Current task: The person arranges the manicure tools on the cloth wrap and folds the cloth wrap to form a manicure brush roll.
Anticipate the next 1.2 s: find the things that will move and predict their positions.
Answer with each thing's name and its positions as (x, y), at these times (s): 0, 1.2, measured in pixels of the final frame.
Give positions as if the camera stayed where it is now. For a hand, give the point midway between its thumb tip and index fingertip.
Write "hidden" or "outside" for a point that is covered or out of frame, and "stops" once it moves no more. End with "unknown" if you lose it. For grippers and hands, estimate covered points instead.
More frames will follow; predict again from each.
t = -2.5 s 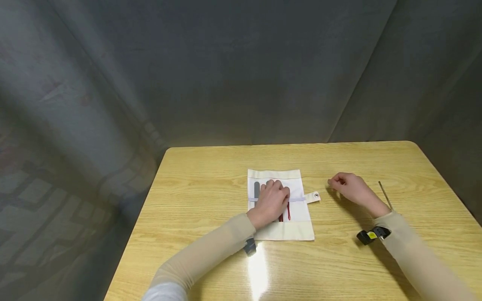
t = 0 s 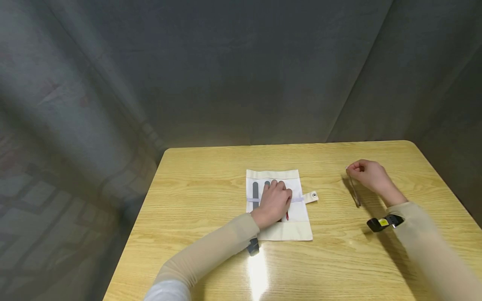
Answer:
metal cuticle pusher: (354, 190) (300, 175)
right hand: (355, 170) (308, 157)

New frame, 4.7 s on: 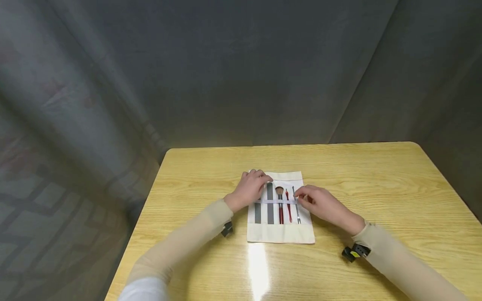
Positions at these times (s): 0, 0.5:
right hand: (301, 200) (281, 238)

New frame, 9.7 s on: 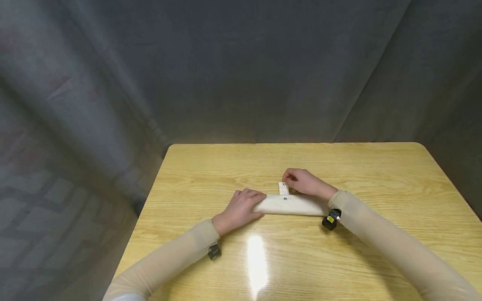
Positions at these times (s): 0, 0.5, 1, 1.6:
right hand: (287, 182) (289, 193) (291, 201) (290, 206)

